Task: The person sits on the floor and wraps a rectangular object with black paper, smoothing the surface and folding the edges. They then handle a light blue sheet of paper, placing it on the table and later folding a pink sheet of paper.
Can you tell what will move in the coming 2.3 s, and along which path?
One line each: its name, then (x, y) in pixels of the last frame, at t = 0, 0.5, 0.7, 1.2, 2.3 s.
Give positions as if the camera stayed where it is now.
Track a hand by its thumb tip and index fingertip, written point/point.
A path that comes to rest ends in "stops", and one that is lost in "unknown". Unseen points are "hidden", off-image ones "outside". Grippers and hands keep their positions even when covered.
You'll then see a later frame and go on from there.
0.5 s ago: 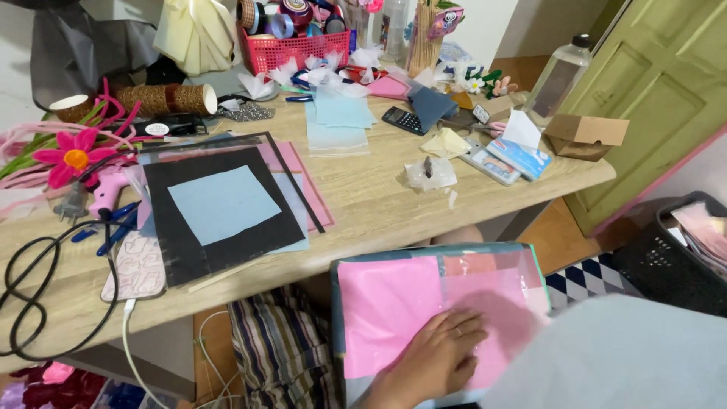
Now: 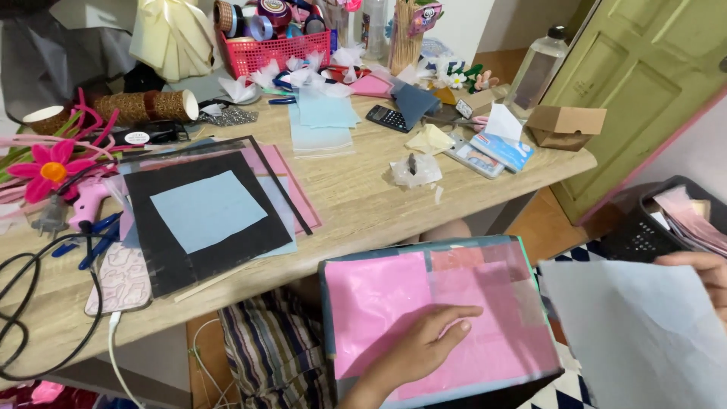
large light blue paper sheet: (638, 335) (518, 326) (487, 318) (400, 266) (395, 274)
left hand: (467, 323)/(481, 313) (445, 335)/(458, 329) (410, 308)/(428, 318) (362, 288)/(404, 300) (357, 301)/(381, 299)
right hand: (665, 285)/(650, 268) (521, 239)/(505, 214) (506, 237)/(494, 202) (458, 307)/(459, 268) (374, 308)/(380, 317)

